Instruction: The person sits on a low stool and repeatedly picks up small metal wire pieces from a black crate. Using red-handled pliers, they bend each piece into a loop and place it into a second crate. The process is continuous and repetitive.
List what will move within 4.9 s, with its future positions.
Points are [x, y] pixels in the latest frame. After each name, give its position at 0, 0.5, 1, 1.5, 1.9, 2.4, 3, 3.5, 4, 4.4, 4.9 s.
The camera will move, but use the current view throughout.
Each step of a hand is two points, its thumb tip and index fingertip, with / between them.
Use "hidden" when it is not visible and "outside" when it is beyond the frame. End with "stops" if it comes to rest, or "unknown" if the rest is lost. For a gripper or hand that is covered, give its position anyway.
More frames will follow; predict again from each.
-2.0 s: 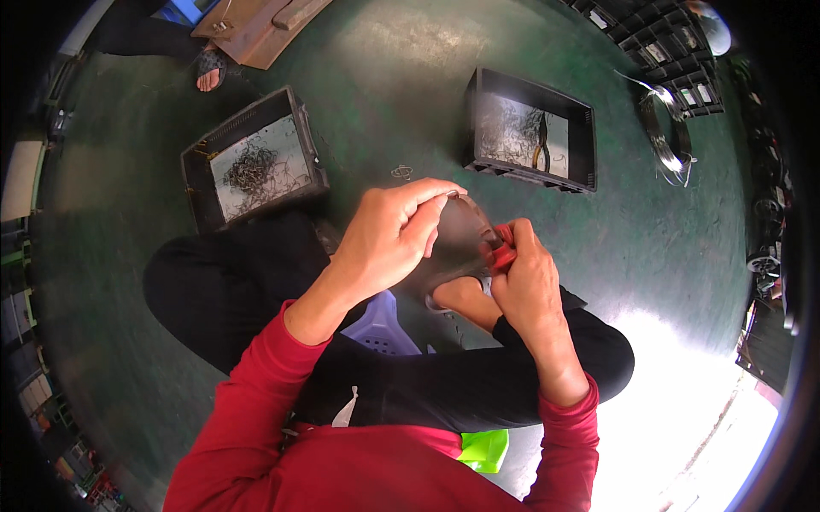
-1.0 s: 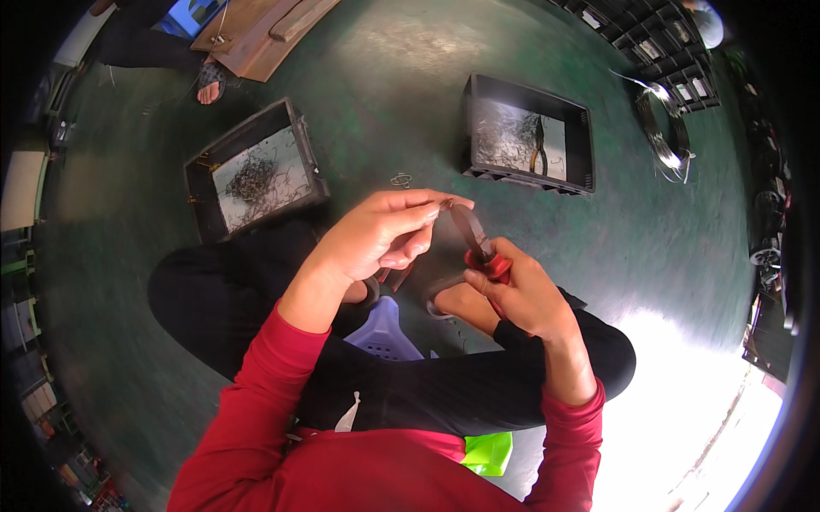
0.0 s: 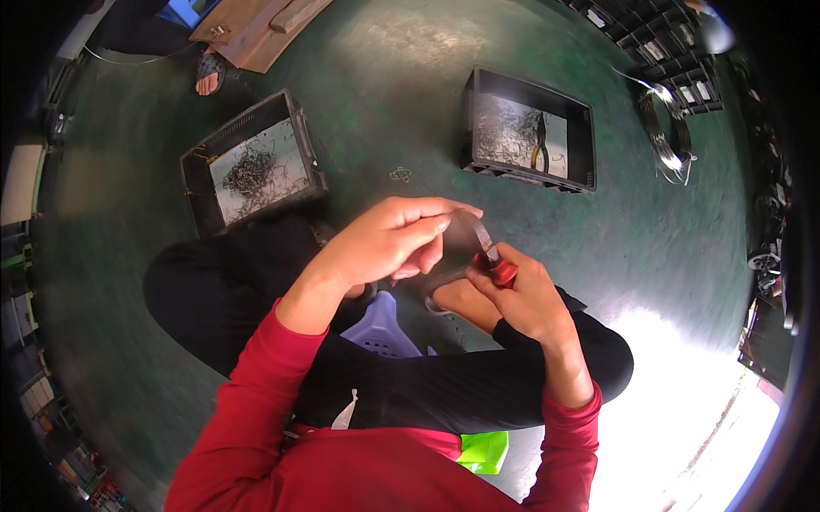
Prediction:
red-handled cutting pliers: [495, 262] [502, 261] [504, 258] [497, 251] [481, 264] [477, 265] [495, 248] [488, 255] [486, 257] [480, 263] [485, 269]
small bent wire piece: [454, 215] [465, 219] [468, 218] [453, 214] [443, 186] [456, 193] [457, 199] [441, 190] [449, 194] [447, 199] [451, 201]
left hand: [445, 219]/[475, 216] [450, 227]/[480, 218] [451, 231]/[477, 216] [442, 218]/[465, 208] [434, 184]/[436, 172] [443, 197]/[440, 191] [447, 213]/[462, 199] [431, 195]/[457, 189] [437, 204]/[450, 184] [439, 222]/[456, 188] [442, 223]/[460, 191]
right hand: [474, 277]/[485, 270] [476, 263]/[493, 259] [478, 257]/[496, 249] [482, 252]/[498, 240] [460, 282]/[454, 277] [454, 281]/[448, 280] [474, 258]/[487, 251] [464, 268]/[469, 263] [465, 261]/[481, 257] [461, 269]/[473, 275] [462, 280]/[468, 295]

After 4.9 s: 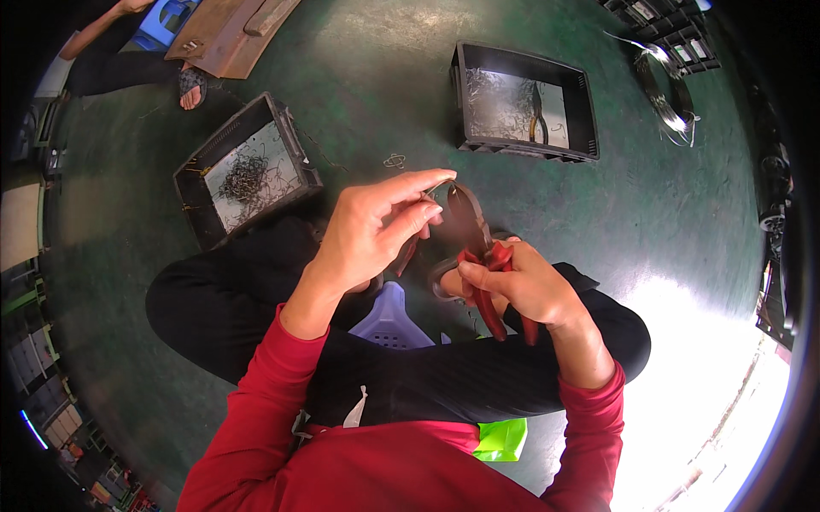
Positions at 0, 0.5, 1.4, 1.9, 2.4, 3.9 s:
red-handled cutting pliers: [483, 255] [499, 238] [490, 241] [495, 236] [498, 236] [512, 226]
small bent wire piece: [438, 187] [440, 187] [442, 196] [443, 190] [451, 196] [465, 179]
left hand: [430, 211]/[446, 175] [427, 195]/[447, 185] [425, 197]/[458, 186] [434, 199]/[457, 185] [440, 205]/[471, 192] [453, 200]/[468, 167]
right hand: [459, 269]/[468, 283] [497, 244]/[506, 229] [468, 261]/[485, 249] [476, 249]/[491, 237] [471, 249]/[487, 241] [501, 248]/[498, 224]

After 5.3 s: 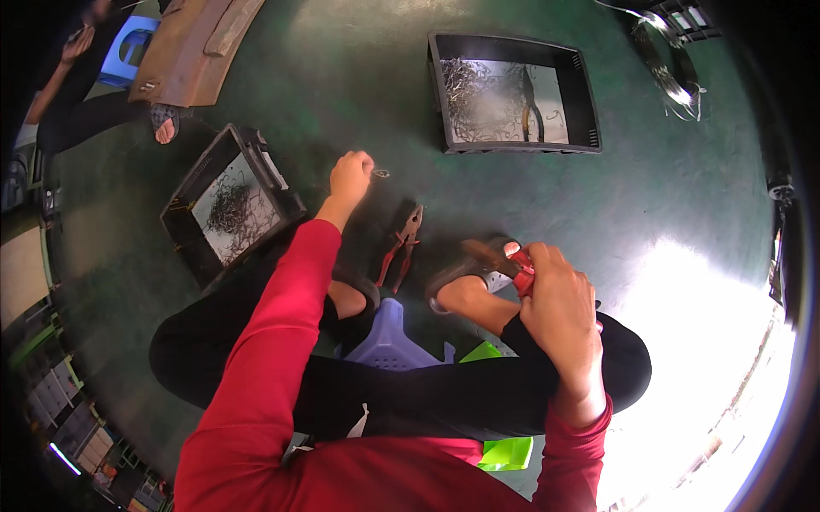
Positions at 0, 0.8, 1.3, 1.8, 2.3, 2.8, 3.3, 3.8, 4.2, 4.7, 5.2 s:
red-handled cutting pliers: [514, 268] [505, 252] [470, 287] [440, 291] [445, 298] [451, 289] [463, 281] [471, 271] [456, 288] [458, 298] [466, 294]
small bent wire piece: [375, 172] [404, 146] [375, 234] [369, 245] [378, 254] [379, 259] [386, 267] [387, 262] [388, 263] [394, 272] [403, 273]
left hand: [372, 163]/[369, 160] [395, 159]/[405, 154] [371, 249]/[384, 239] [349, 260]/[358, 238] [357, 266]/[371, 245] [361, 272]/[377, 249] [365, 281]/[385, 261] [369, 273]/[390, 254] [376, 271]/[412, 255] [381, 281]/[419, 267] [384, 286]/[418, 267]
right hand: [532, 285]/[530, 251] [497, 268]/[503, 247] [444, 308]/[448, 293] [417, 313]/[438, 294] [422, 323]/[443, 308] [433, 313]/[449, 297] [458, 296]/[467, 276] [481, 273]/[479, 258] [444, 313]/[450, 293] [437, 324]/[453, 306] [437, 311]/[452, 296]

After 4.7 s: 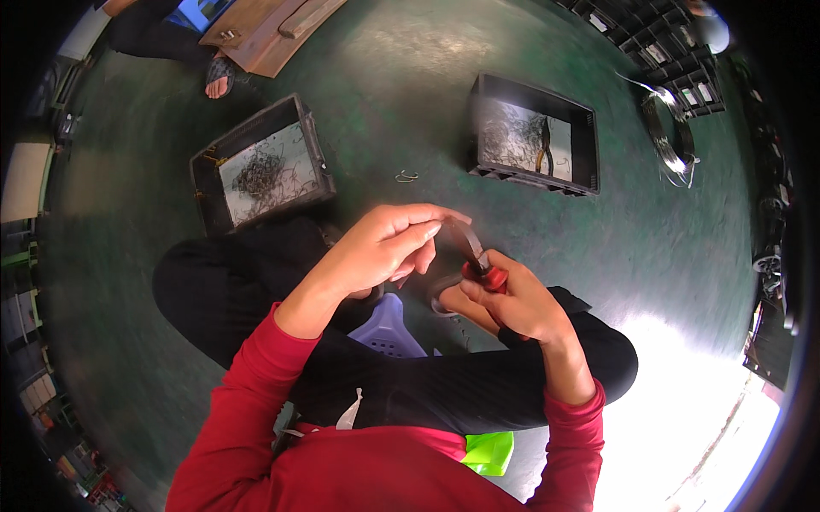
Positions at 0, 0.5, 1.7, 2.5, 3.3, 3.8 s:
red-handled cutting pliers: [483, 269] [490, 266] [489, 262] [460, 272] [479, 256] [482, 259]
small bent wire piece: [446, 223] [453, 223] [453, 222] [431, 194] [444, 205] [445, 211]
left hand: [436, 225]/[464, 225] [438, 229]/[464, 224] [442, 237]/[450, 232] [422, 196]/[429, 184] [430, 213]/[449, 200] [432, 218]/[456, 215]
right hand: [464, 286]/[475, 280] [463, 278]/[476, 269] [464, 266]/[483, 258] [438, 284]/[424, 291] [457, 267]/[471, 265] [458, 275]/[471, 268]

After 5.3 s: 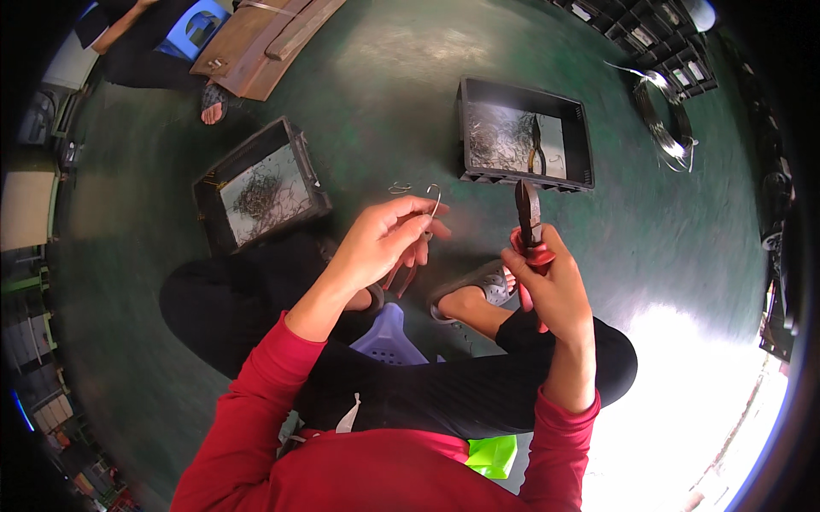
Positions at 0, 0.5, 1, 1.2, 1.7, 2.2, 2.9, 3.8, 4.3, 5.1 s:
red-handled cutting pliers: [532, 244] [578, 247] [558, 238] [553, 235] [494, 254] [451, 280] [467, 273] [469, 276] [479, 273] [482, 269]
small bent wire piece: hidden hidden [403, 192] [404, 187] [437, 171] [407, 209] [421, 217] [420, 237] [434, 237] [438, 235]
left hand: [426, 215]/[442, 210] [460, 129]/[459, 126] [403, 194]/[400, 190] [406, 178]/[403, 177] [416, 156]/[418, 151] [384, 213]/[386, 205] [406, 228]/[427, 209] [409, 240]/[438, 238] [415, 245]/[440, 234] [420, 246]/[441, 228]
right hand: [506, 252]/[516, 243] [552, 247]/[562, 237] [532, 239]/[545, 225] [528, 238]/[540, 226] [471, 264]/[476, 257] [429, 301]/[423, 285] [443, 290]/[451, 283] [444, 297]/[451, 281] [445, 287]/[466, 274] [456, 270]/[474, 261]

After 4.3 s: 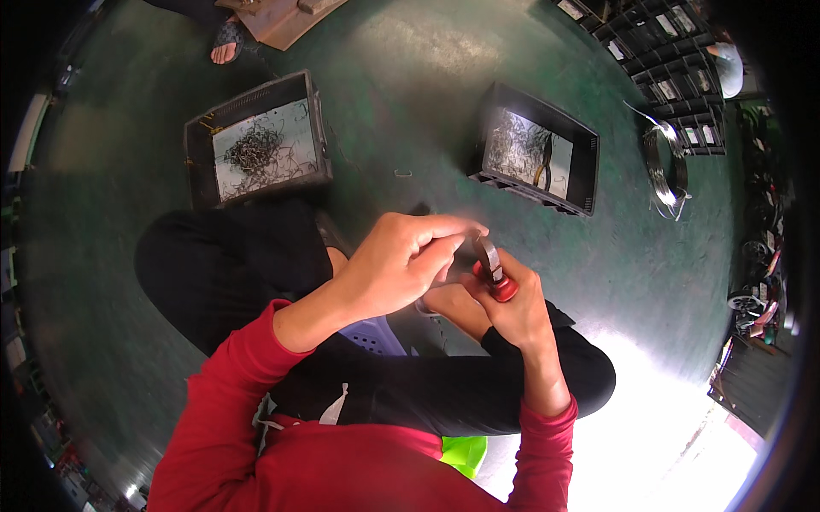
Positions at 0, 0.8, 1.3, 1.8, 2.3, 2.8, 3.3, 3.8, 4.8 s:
red-handled cutting pliers: [497, 278] [497, 273] [497, 270] [511, 256] [466, 280] [461, 283] [463, 283] [484, 270] [484, 271]
small bent wire piece: [473, 234] [475, 233] [472, 231] [458, 211] [443, 189] [454, 206] [462, 210] [461, 217] [467, 226]
left hand: [453, 239]/[477, 233] [456, 241]/[478, 227] [459, 241]/[477, 226] [449, 221]/[453, 218] [443, 198]/[442, 192] [444, 206]/[444, 201] [448, 213]/[447, 207] [446, 210]/[463, 202] [457, 234]/[471, 226]
right hand: [461, 285]/[483, 276] [471, 269]/[490, 264] [474, 268]/[492, 257] [489, 268]/[496, 255] [446, 292]/[434, 294] [444, 292]/[422, 294] [448, 291]/[427, 307] [459, 277]/[469, 279] [460, 268]/[472, 263]

